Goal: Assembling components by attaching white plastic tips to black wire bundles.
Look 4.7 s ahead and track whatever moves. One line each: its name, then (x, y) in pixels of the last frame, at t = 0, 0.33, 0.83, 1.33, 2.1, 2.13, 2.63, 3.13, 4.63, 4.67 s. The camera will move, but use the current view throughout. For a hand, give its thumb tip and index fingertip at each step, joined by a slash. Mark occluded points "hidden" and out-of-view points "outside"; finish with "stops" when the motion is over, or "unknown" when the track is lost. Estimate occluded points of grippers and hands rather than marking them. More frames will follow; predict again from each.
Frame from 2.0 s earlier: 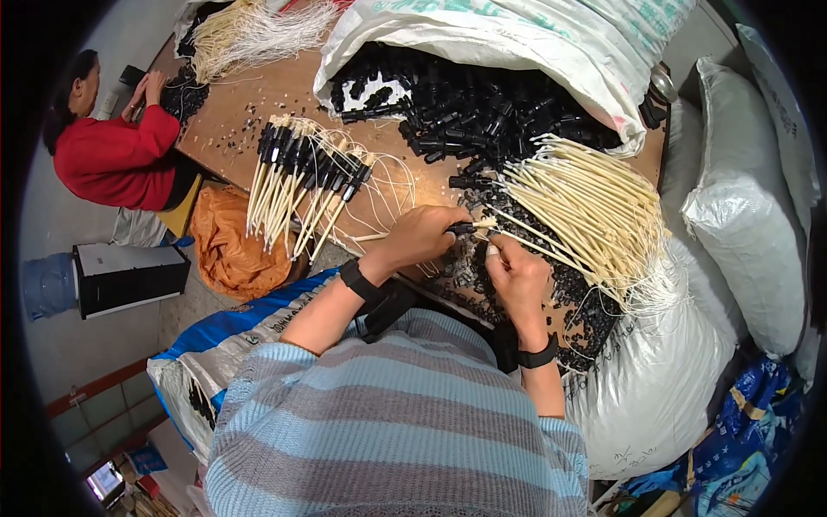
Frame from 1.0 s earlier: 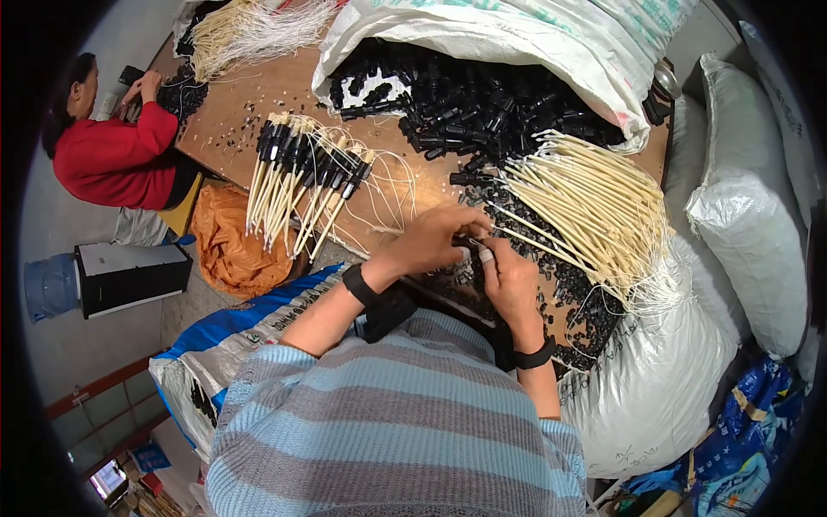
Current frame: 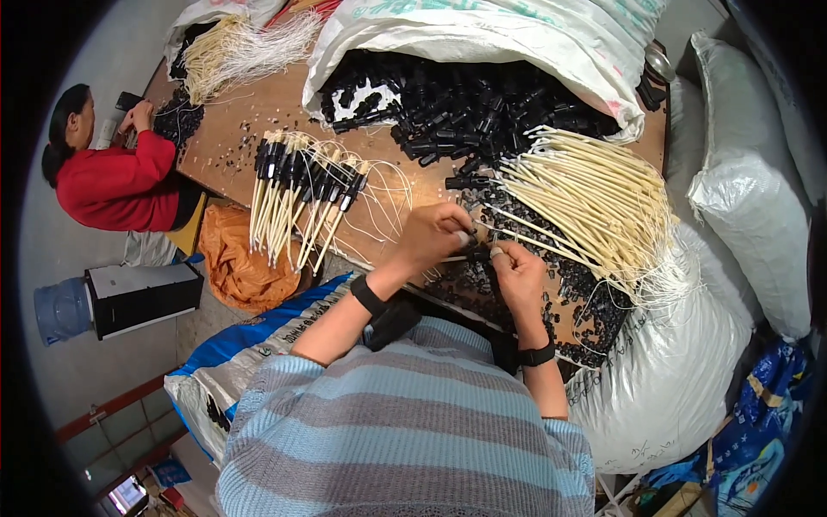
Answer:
cream tube with white string: (442, 260) (429, 257) (430, 257) (431, 249) (416, 239) (413, 239) (333, 228) (333, 228) hidden hidden
black plastic connector: (479, 256) (476, 251) (477, 249) (475, 242) (466, 244) (465, 243) (349, 195) (349, 195) hidden hidden
cream tube with white string: hidden hidden hidden hidden hidden hidden (510, 232) (515, 229) (436, 242) (436, 243)
black plastic connector: hidden hidden hidden hidden hidden hidden hidden (433, 189) (468, 232) (469, 233)
left hand: (456, 237)/(467, 223) (478, 243)/(487, 224) (479, 241)/(491, 215) (466, 240)/(477, 230) (452, 247)/(473, 236) (448, 244)/(467, 232) (420, 197)/(430, 175) (430, 196)/(431, 186) (464, 242)/(471, 228) (466, 245)/(474, 229)
right hand: (495, 252)/(492, 245) (491, 249)/(485, 244) (491, 245)/(488, 238) (490, 252)/(489, 245) (476, 253)/(484, 246) (473, 251)/(480, 241) (520, 254)/(523, 241) (534, 252)/(533, 240) (485, 256)/(485, 238) (482, 256)/(481, 238)

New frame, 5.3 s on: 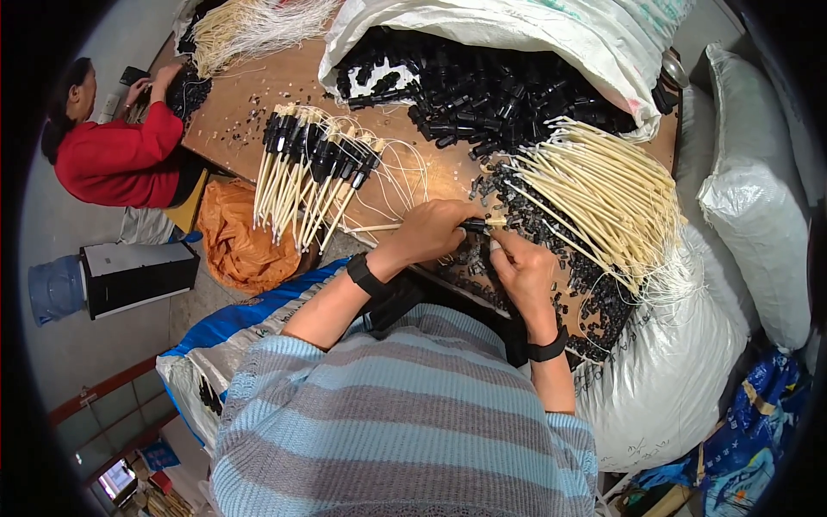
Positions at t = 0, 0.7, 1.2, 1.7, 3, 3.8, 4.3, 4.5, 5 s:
cream tube with white string: (426, 226) (424, 226) (450, 238) (450, 227) (435, 224) (333, 197) (341, 209) hidden hidden
black plastic connector: (473, 225) (472, 232) (495, 249) (492, 238) (479, 229) (363, 171) (362, 174) hidden hidden
cream tube with white string: hidden hidden hidden hidden hidden hidden (558, 226) (557, 237) (533, 229)
black plastic connector: hidden hidden hidden hidden hidden hidden (456, 151) (457, 168) (459, 178)
left hand: (455, 231)/(479, 212) (468, 237)/(483, 225) (429, 191)/(449, 176) (470, 205)/(487, 188) (475, 235)/(492, 219) (358, 171)/(356, 161) (442, 148)/(464, 132) (437, 165)/(461, 149) (448, 177)/(464, 161)
right hand: (496, 244)/(495, 235) (489, 240)/(490, 228) (511, 248)/(507, 247) (507, 233)/(503, 237) (504, 254)/(499, 232) (493, 208)/(494, 202) (590, 252)/(595, 246) (575, 251)/(580, 246) (533, 237)/(534, 223)

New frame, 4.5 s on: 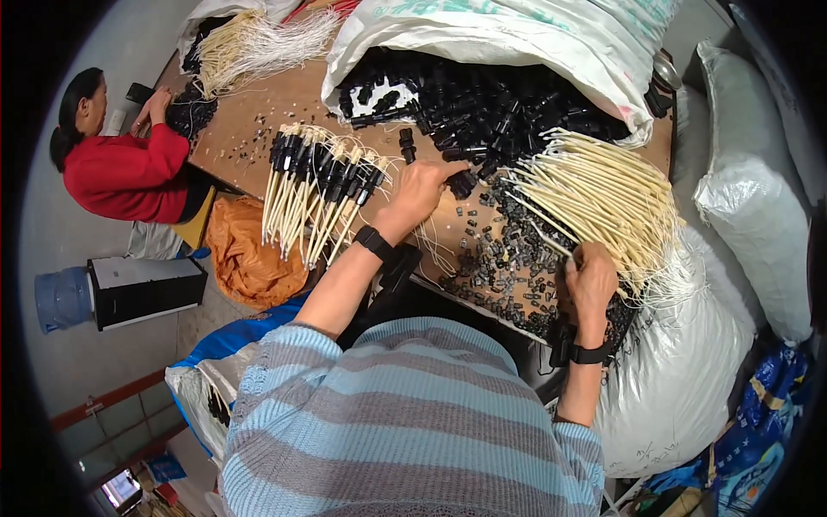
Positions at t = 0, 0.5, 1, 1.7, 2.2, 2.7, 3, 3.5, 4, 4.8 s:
cream tube with white string: (558, 247) (533, 240) (509, 253) (455, 231) (439, 231) (441, 241) (429, 261) (452, 251) (455, 244) (445, 236)
black plastic connector: (459, 184) (460, 193) (484, 230) (482, 223) (471, 230) (470, 243) (460, 264) (494, 254) (499, 254) (488, 239)
left hand: (439, 181)/(461, 165) (450, 192)/(464, 176) (475, 225)/(496, 227) (483, 233)/(489, 224) (453, 236)/(477, 218) (467, 254)/(491, 235) (460, 257)/(472, 251) (452, 208)/(467, 198) (500, 252)/(525, 250) (490, 241)/(497, 231)
right hand: (576, 260)/(580, 254) (534, 247)/(535, 233) (500, 251)/(505, 240) (490, 260)/(493, 246) (501, 247)/(500, 235) (488, 254)/(488, 243) (481, 263)/(476, 254) (511, 248)/(509, 252) (507, 243)/(501, 237) (504, 247)/(507, 238)

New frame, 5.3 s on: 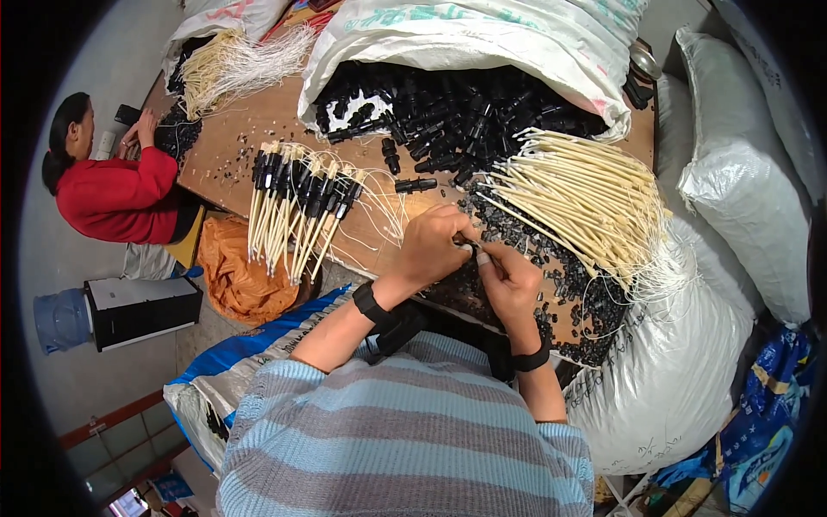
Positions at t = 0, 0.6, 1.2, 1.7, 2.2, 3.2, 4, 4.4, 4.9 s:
cream tube with white string: (424, 242) (440, 251) (394, 231) (332, 242) hidden hidden hidden hidden hidden
black plastic connector: (464, 242) (482, 255) (433, 222) (349, 201) hidden hidden hidden hidden hidden
cream tube with white string: hidden hidden hidden (531, 223) (510, 230) (421, 241) (406, 248) (405, 243) (434, 272)
black plastic connector: (415, 185) (415, 185) (415, 185) (421, 185) (424, 199) (449, 223) (450, 249) (446, 251) (469, 269)
left hand: (463, 242)/(468, 235) (470, 261)/(494, 242) (422, 225)/(422, 218) (408, 198)/(420, 167) (422, 205)/(430, 188) (453, 245)/(460, 233) (433, 255)/(459, 237) (440, 249)/(454, 242) (443, 224)/(458, 215)
right hand: (482, 253)/(484, 247) (514, 259)/(507, 243) (471, 246)/(477, 235) (546, 243)/(550, 237) (528, 254)/(528, 239) (464, 268)/(464, 255) (472, 258)/(471, 248) (469, 264)/(464, 246) (484, 266)/(483, 260)

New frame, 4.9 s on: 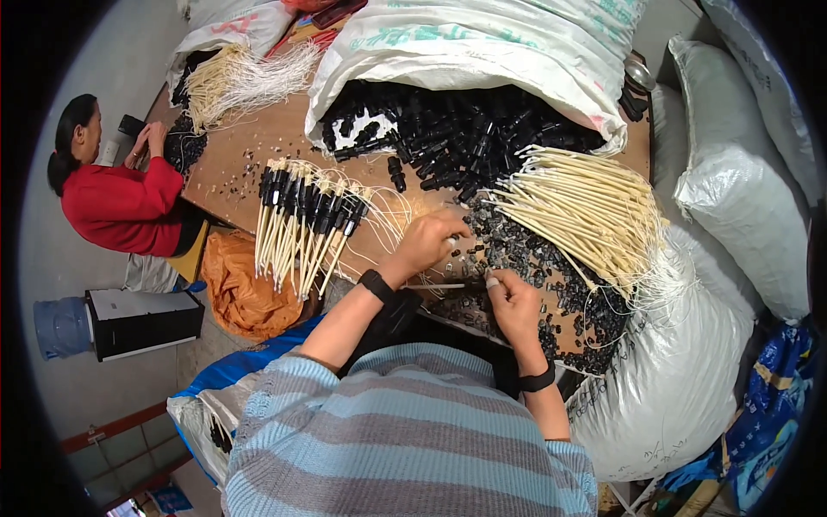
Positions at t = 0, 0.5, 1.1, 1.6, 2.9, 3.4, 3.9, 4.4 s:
cream tube with white string: (442, 286) (435, 265) (439, 257) (428, 264) hidden hidden hidden hidden
black plastic connector: (476, 283) (475, 269) (482, 272) (471, 261) hidden hidden hidden hidden
cream tube with white string: hidden hidden hidden hidden (516, 231) (501, 263) (406, 237) (433, 252)
black plastic connector: hidden hidden hidden hidden (445, 204) (449, 239) (423, 224) (454, 243)
left hand: (450, 239)/(465, 230) (476, 260)/(487, 258) (478, 273)/(497, 250) (460, 268)/(472, 253) (438, 209)/(440, 198) (443, 239)/(467, 232) (436, 239)/(442, 230) (450, 258)/(460, 236)
right hand: (491, 280)/(489, 274) (493, 267)/(493, 258) (509, 271)/(505, 261) (493, 279)/(486, 261) (547, 261)/(548, 253) (517, 277)/(509, 259) (534, 277)/(539, 275) (491, 269)/(492, 262)

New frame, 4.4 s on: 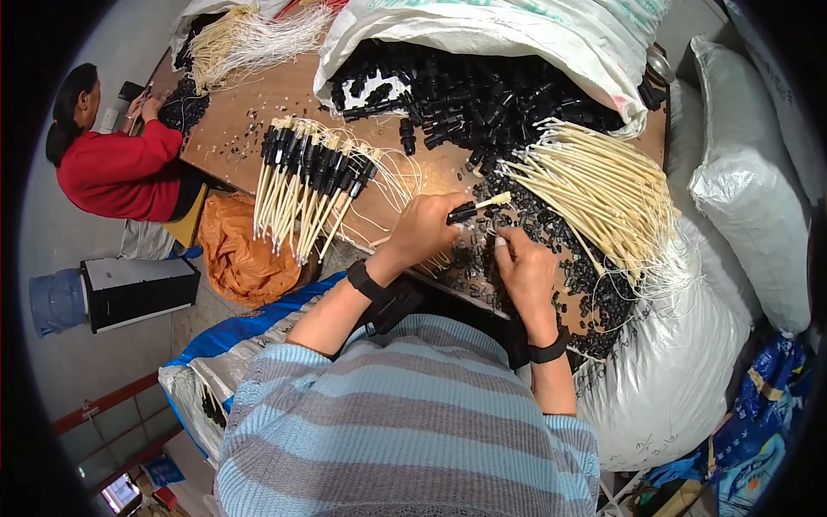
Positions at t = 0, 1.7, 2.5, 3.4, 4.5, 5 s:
cream tube with white string: (439, 220) (438, 260) (448, 242) (452, 238) (276, 189) hidden
black plastic connector: (461, 212) (480, 263) (494, 247) (492, 244) (283, 142) hidden
black plastic connector: (407, 136) (407, 136) (407, 136) (407, 136) (407, 136) (422, 157)
left hand: (457, 228)/(468, 205) (417, 217)/(426, 209) (494, 251)/(512, 249) (473, 255)/(498, 234) (283, 148)/(273, 130) (418, 158)/(426, 148)
right hand: (499, 241)/(500, 234) (497, 259)/(493, 255) (497, 245)/(491, 237) (525, 247)/(517, 234) (430, 240)/(428, 227) (576, 254)/(583, 247)

